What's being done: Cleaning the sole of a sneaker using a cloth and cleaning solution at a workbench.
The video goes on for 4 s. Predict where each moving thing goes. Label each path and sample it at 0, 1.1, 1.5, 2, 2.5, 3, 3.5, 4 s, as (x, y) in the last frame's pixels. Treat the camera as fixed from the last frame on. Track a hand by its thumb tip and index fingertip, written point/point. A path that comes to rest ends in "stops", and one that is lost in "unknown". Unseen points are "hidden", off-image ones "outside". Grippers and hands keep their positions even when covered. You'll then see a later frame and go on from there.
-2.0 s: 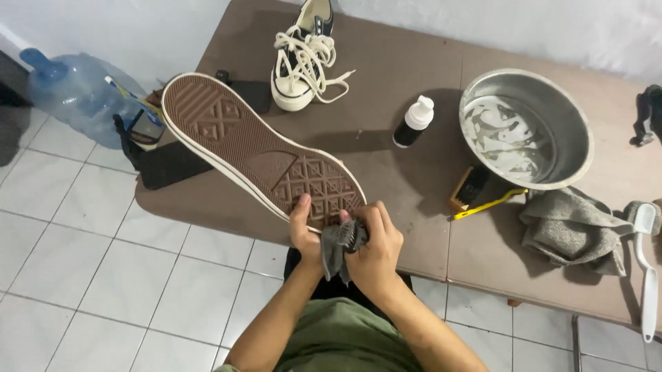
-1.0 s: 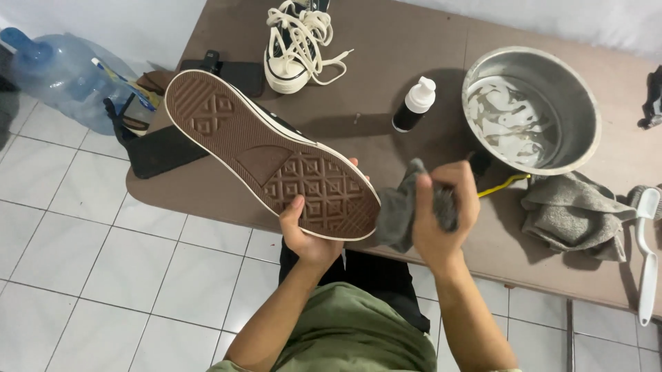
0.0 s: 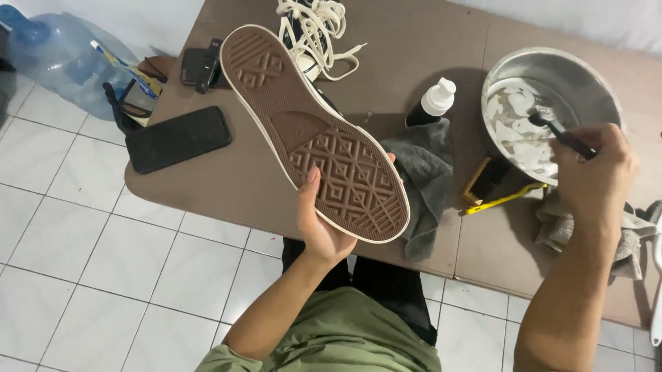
black sneaker with brown sole: (312, 136) (374, 162) (364, 152) (348, 146) (358, 153) (347, 154) stops
black-handled scrub brush: (569, 139) (574, 116) (517, 138) (451, 162) (415, 169) (376, 171) (382, 155) (369, 166)
left hand: (316, 171)/(360, 142) (328, 166)/(388, 167) (327, 165)/(370, 159) (325, 144)/(369, 138) (330, 150)/(340, 142) (326, 143)/(336, 131) (326, 143)/(339, 130) (329, 139)/(343, 128)
right hand: (557, 145)/(572, 137) (578, 129)/(582, 112) (517, 144)/(518, 129) (452, 165)/(452, 155) (410, 174)/(402, 157) (363, 179)/(367, 171) (374, 157)/(377, 151) (351, 175)/(355, 167)

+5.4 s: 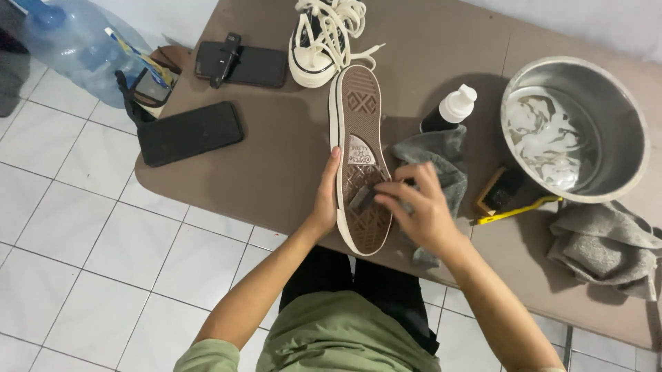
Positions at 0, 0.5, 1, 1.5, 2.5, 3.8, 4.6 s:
black-handled scrub brush: (393, 190) (391, 194) (585, 162) (516, 162) (399, 196) (408, 175) (414, 197)
left hand: (345, 149)/(364, 136) (350, 154)/(367, 142) (342, 150)/(374, 154) (341, 150)/(372, 147) (346, 152)/(361, 138) (347, 151)/(369, 142) (355, 151)/(370, 138)
right hand: (376, 195)/(379, 188) (376, 200)/(379, 193) (571, 161)/(567, 149) (515, 167)/(518, 163) (382, 201)/(390, 203) (392, 177)/(404, 179) (401, 190)/(412, 196)

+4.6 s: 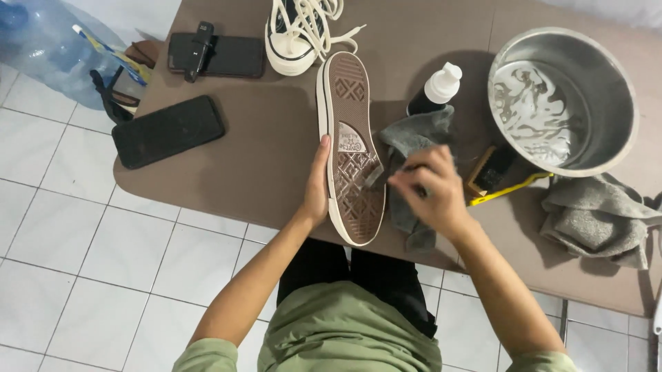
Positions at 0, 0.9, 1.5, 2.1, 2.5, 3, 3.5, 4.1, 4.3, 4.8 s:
black-handled scrub brush: (403, 182) (387, 192) (384, 203) (402, 219) (404, 222) (411, 216) (403, 207) (409, 202) (406, 203) (478, 214)
right hand: (389, 176)/(401, 181) (374, 201)/(377, 202) (373, 214)/(377, 215) (378, 217)/(377, 221) (385, 220)/(380, 223) (395, 210)/(391, 218) (384, 202)/(379, 210) (393, 199)/(396, 201) (394, 202)/(399, 204) (439, 210)/(464, 174)

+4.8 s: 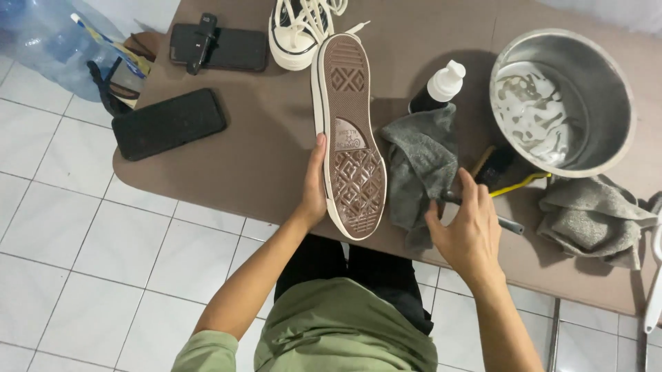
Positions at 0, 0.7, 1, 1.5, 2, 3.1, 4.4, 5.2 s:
black sneaker with brown sole: (349, 137) (344, 110) (356, 129) (366, 133) (356, 134) (350, 126) (385, 168) (384, 191)
dark gray cloth: (420, 167) (376, 232) (374, 226) (397, 221) (398, 221) (352, 246) (422, 188) (422, 188)
black-handled scrub brush: (476, 211) (407, 223) (411, 211) (422, 204) (419, 202) (371, 231) (590, 111) (422, 184)
left hand: (330, 136)/(348, 118) (315, 137)/(340, 113) (342, 170)/(357, 146) (364, 179)/(388, 152) (351, 180)/(371, 152) (340, 161)/(353, 143) (362, 144)/(398, 153) (375, 164)/(391, 151)
right hand: (437, 206)/(462, 171) (370, 229)/(368, 229) (375, 216)/(376, 185) (397, 182)/(410, 173) (406, 174)/(415, 190) (332, 216)/(345, 222) (589, 116)/(585, 104) (383, 184)/(405, 194)

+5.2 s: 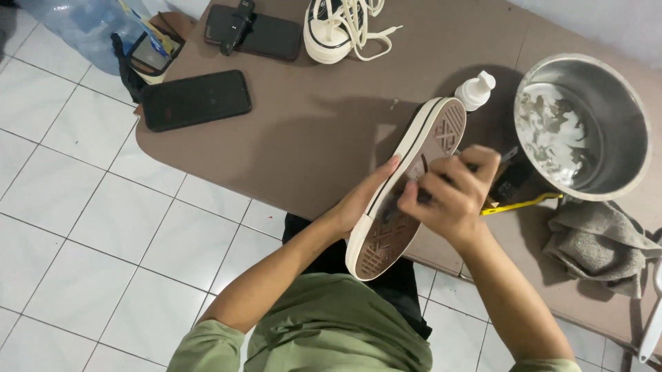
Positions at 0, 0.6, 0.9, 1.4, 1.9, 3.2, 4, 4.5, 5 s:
black sneaker with brown sole: (403, 188) (397, 180) (398, 182) (402, 178) (399, 187) (400, 187) (391, 165) (393, 108) (404, 143)
dark gray cloth: (470, 174) (470, 174) (470, 174) (470, 174) (470, 174) (470, 174) (470, 174) (450, 188) (438, 183)
black-handled scrub brush: (445, 184) (448, 168) (451, 168) (430, 210) (440, 176) (432, 181) (491, 190) (392, 241) (438, 156)
left hand: (400, 160)/(414, 151) (400, 155)/(410, 155) (398, 159)/(408, 160) (404, 156)/(417, 159) (394, 161)/(406, 167) (397, 163)/(411, 182) (379, 149)/(404, 151) (372, 116)/(396, 109) (389, 163)/(415, 147)
right hand: (407, 180)/(425, 193) (408, 165)/(421, 180) (411, 165)/(426, 182) (376, 217)/(392, 227) (400, 178)/(416, 196) (393, 184)/(406, 202) (451, 187)/(475, 170) (374, 224)/(378, 220) (421, 129)/(439, 127)

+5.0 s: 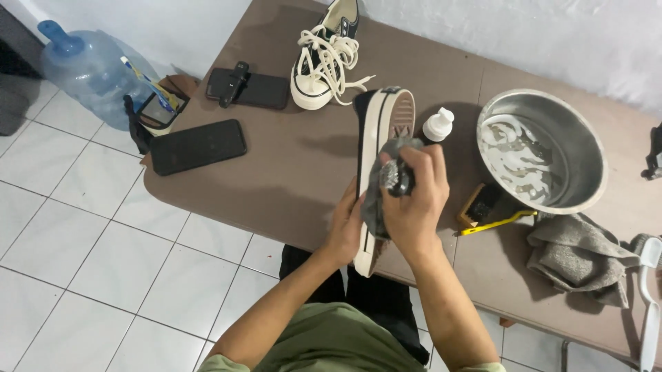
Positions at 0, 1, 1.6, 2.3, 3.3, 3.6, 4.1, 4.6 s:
black sneaker with brown sole: (376, 170) (322, 124) (345, 148) (380, 149) (393, 154) (395, 155) (390, 152) (382, 148)
dark gray cloth: (383, 191) (378, 222) (401, 210) stops
black-handled scrub brush: (401, 178) (387, 238) (538, 156) (525, 118) (542, 88) (540, 94) (475, 157) (411, 209)
left hand: (365, 188)/(387, 173) (289, 139)/(335, 124) (329, 142)/(344, 118) (381, 88)/(384, 79) (410, 108)/(407, 92) (412, 108)/(411, 93) (401, 96)/(404, 82) (382, 79)/(382, 61)
right hand: (385, 156)/(399, 154) (368, 251)/(364, 238) (548, 168)/(531, 151) (493, 115)/(505, 103) (482, 92)/(501, 92) (484, 99)/(503, 93) (391, 178)/(415, 166) (362, 228)/(379, 214)

